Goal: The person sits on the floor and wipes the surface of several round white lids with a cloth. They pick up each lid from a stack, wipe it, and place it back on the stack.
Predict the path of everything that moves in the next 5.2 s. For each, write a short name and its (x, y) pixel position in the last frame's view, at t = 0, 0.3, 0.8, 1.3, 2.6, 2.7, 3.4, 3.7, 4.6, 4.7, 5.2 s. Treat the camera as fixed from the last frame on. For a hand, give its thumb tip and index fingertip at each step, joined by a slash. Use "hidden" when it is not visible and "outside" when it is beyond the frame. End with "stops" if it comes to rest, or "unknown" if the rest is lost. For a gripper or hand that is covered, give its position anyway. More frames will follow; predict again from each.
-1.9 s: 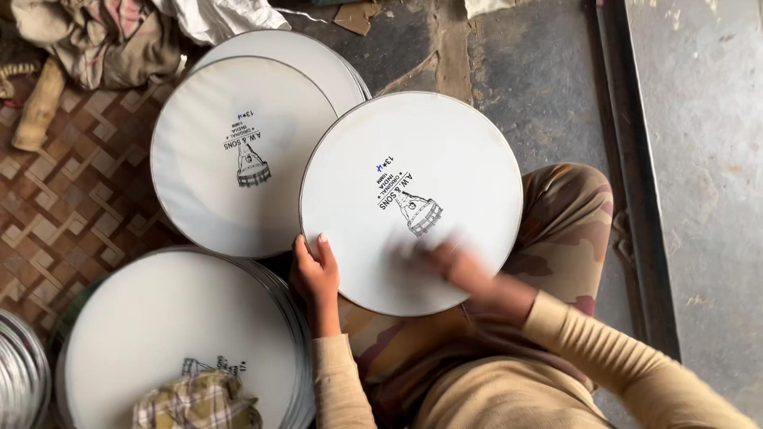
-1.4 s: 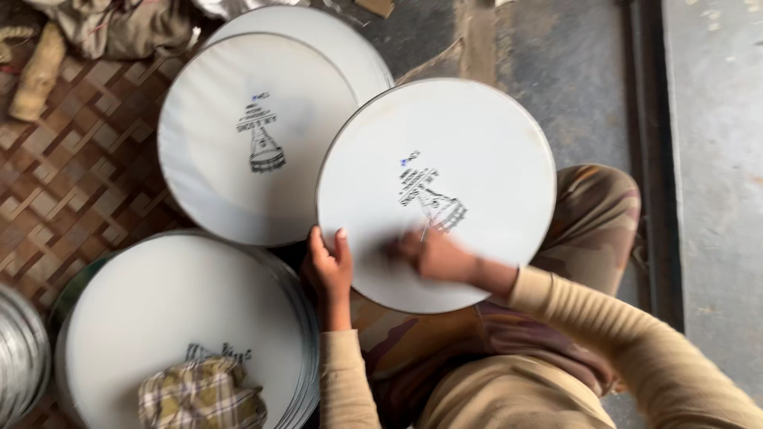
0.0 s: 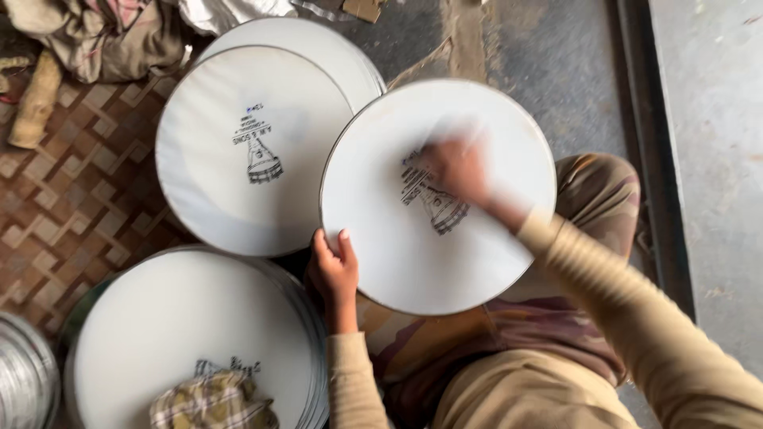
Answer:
round white lid with black logo: (438, 197) (436, 184) (439, 186) (439, 192) (419, 208) (409, 204) (423, 186) (453, 194) (463, 190) (462, 194) (458, 181)
small crumpled grey cloth: (427, 155) (425, 157) (366, 130) (473, 122) (662, 262) (643, 259) (435, 318) (428, 136) (391, 105) (376, 148) (372, 214)
left hand: (346, 227)/(325, 224) (344, 227)/(325, 225) (333, 234)/(326, 228) (335, 228)/(328, 226) (511, 262)/(511, 251) (507, 261)/(505, 249) (319, 228)/(326, 236) (344, 224)/(346, 231) (348, 229)/(351, 239) (347, 227)/(350, 236) (340, 219)/(348, 231)
right hand: (431, 192)/(426, 177) (441, 181)/(432, 173) (381, 168)/(366, 163) (472, 196)/(463, 191) (658, 263)/(665, 248) (638, 262)/(645, 248) (454, 310)/(434, 303) (440, 165)/(430, 157) (395, 152)/(386, 139) (386, 175)/(375, 160) (387, 216)/(382, 201)

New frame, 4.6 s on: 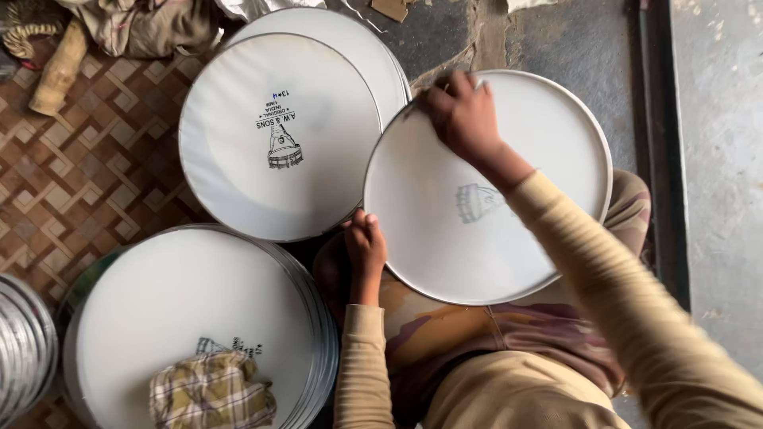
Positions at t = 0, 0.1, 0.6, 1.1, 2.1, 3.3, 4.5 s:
round white lid with black logo: (486, 187) (485, 191) (482, 178) (491, 170) (490, 183) (466, 169) (469, 181)
small crumpled grey cloth: (423, 100) (405, 141) (398, 202) (469, 120) (544, 259) (549, 99) (459, 225)
left hand: (371, 218)/(372, 229) (371, 216)/(372, 225) (365, 207)/(370, 220) (375, 205)/(373, 216) (382, 198)/(381, 213) (367, 206)/(368, 219) (365, 210)/(366, 222)
right hand: (424, 146)/(416, 133) (413, 167)/(403, 153) (412, 206)/(408, 191) (470, 141)/(470, 128) (560, 257)/(544, 237) (537, 126)/(527, 128) (474, 204)/(461, 196)

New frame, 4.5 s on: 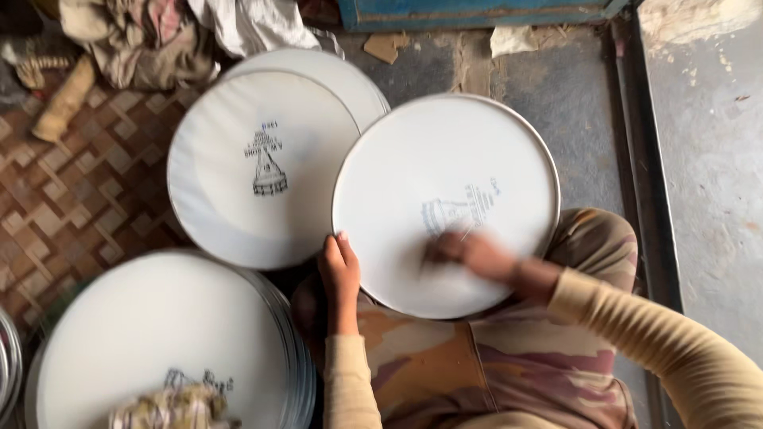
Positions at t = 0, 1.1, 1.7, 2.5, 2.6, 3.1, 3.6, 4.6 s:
round white lid with black logo: (446, 206) outside outside hidden hidden hidden hidden hidden
wrinkled round white lid with black logo: (265, 169) (265, 169) (265, 169) (254, 163) (255, 169) (285, 182) (416, 207) (441, 209)
small crumpled grey cloth: (434, 250) (537, 266) (534, 266) (536, 260) (537, 264) (539, 271) (618, 260) (372, 270)
left hand: (340, 230)/(340, 242) (75, 41)/(93, 79) outside (252, 238)/(245, 249) (249, 241)/(250, 251) (271, 255)/(255, 237) (292, 225)/(299, 216) (337, 221)/(343, 228)
right hand: (450, 229)/(438, 220) (538, 274)/(545, 251) (533, 270)/(540, 248) (530, 264)/(540, 243) (533, 269)/(542, 247) (535, 276)/(546, 252) (617, 263)/(619, 248) (403, 252)/(394, 237)

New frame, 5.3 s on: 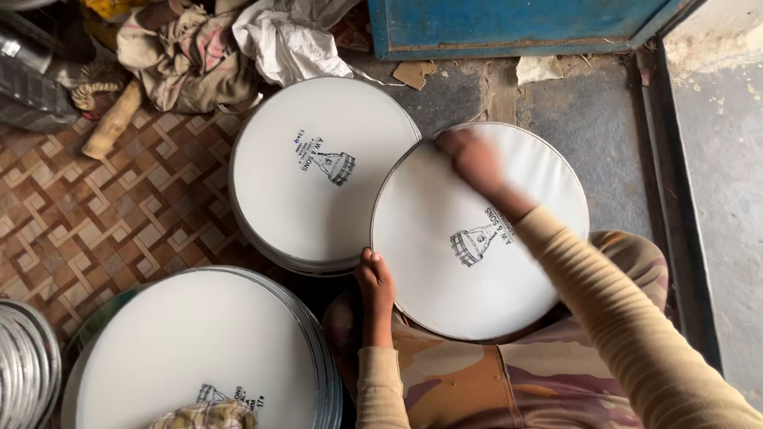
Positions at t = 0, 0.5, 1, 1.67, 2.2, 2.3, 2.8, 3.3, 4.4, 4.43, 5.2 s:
wrinkled round white lid with black logo: (479, 231) (473, 226) (479, 230) (486, 241) (485, 227) (486, 226) (484, 227) (479, 218) (474, 210) stops
small crumpled grey cloth: (445, 143) (423, 260) (410, 250) (434, 158) (459, 168) (423, 224) (579, 154) (573, 170) (414, 303) (409, 291) (470, 292)
left hand: (374, 251)/(377, 262) (367, 248)/(371, 254) (370, 251)/(371, 249) (382, 253)/(384, 261) (384, 247)/(379, 259) (383, 247)/(378, 257) (384, 245)/(380, 256) (376, 241)/(379, 253) (368, 236)/(378, 246) stops
right hand: (450, 162)/(439, 153) (439, 242)/(429, 237) (421, 255)/(410, 249) (438, 168)/(430, 156) (468, 177)/(456, 168) (445, 219)/(432, 212) (588, 164)/(588, 154) (596, 182)/(589, 165) (431, 304)/(409, 292) (424, 295)/(402, 282) (500, 283)/(477, 275)

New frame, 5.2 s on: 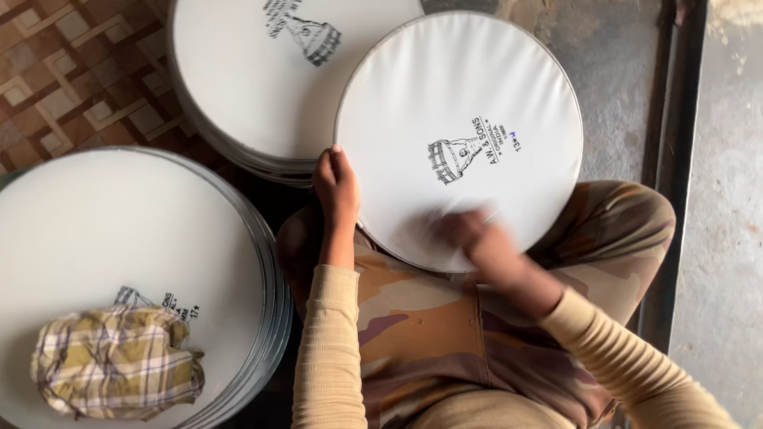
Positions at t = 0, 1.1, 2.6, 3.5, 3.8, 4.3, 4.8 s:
wrinkled round white lid with black logo: (458, 142) (471, 135) (474, 136) (492, 140) (474, 155) (427, 191) outside
small crumpled grey cloth: (436, 229) (406, 233) (372, 123) (448, 235) (501, 166) (589, 157) (526, 144)
left hand: (338, 149)/(344, 168) (349, 150)/(346, 171) (350, 162)/(352, 176) (353, 165)/(355, 179) (350, 163)/(353, 178) (319, 208)/(325, 211) (131, 58)/(137, 18)
right hand: (471, 224)/(449, 211) (428, 219)/(420, 201) (398, 126)/(387, 118) (479, 228)/(467, 219) (511, 181)/(504, 166) (573, 159)/(579, 157) (521, 143)/(521, 137)

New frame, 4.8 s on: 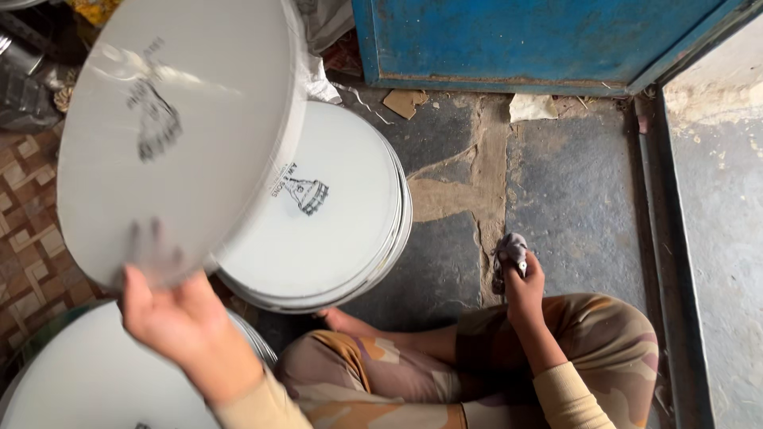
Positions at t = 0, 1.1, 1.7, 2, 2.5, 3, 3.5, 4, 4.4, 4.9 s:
round white lid with black logo: (308, 199) (304, 186) (327, 222) (376, 207) (452, 262) (456, 257) (462, 250) (464, 254) (474, 245) (476, 243)
small crumpled grey cloth: (510, 257) (503, 257) (522, 294) (593, 272) (613, 296) (496, 204) (401, 191) (433, 151) (364, 271) (381, 233)
left hand: (127, 271)/(138, 233) (291, 253)/(238, 279) (327, 307)/(311, 290) (287, 308)/(294, 288) (331, 279)/(321, 278) (334, 286)/(334, 283) (326, 301)/(336, 281) (344, 308)/(339, 279) (339, 319)/(328, 275) (336, 323)/(339, 276)
right hand: (505, 257)/(504, 251) (495, 257)/(498, 251) (517, 296)/(521, 278) (597, 275)/(596, 264) (592, 293)/(600, 282) (497, 231)/(486, 219) (411, 219)/(397, 210) (437, 164)/(422, 158) (375, 269)/(371, 258) (398, 238)/(388, 233)

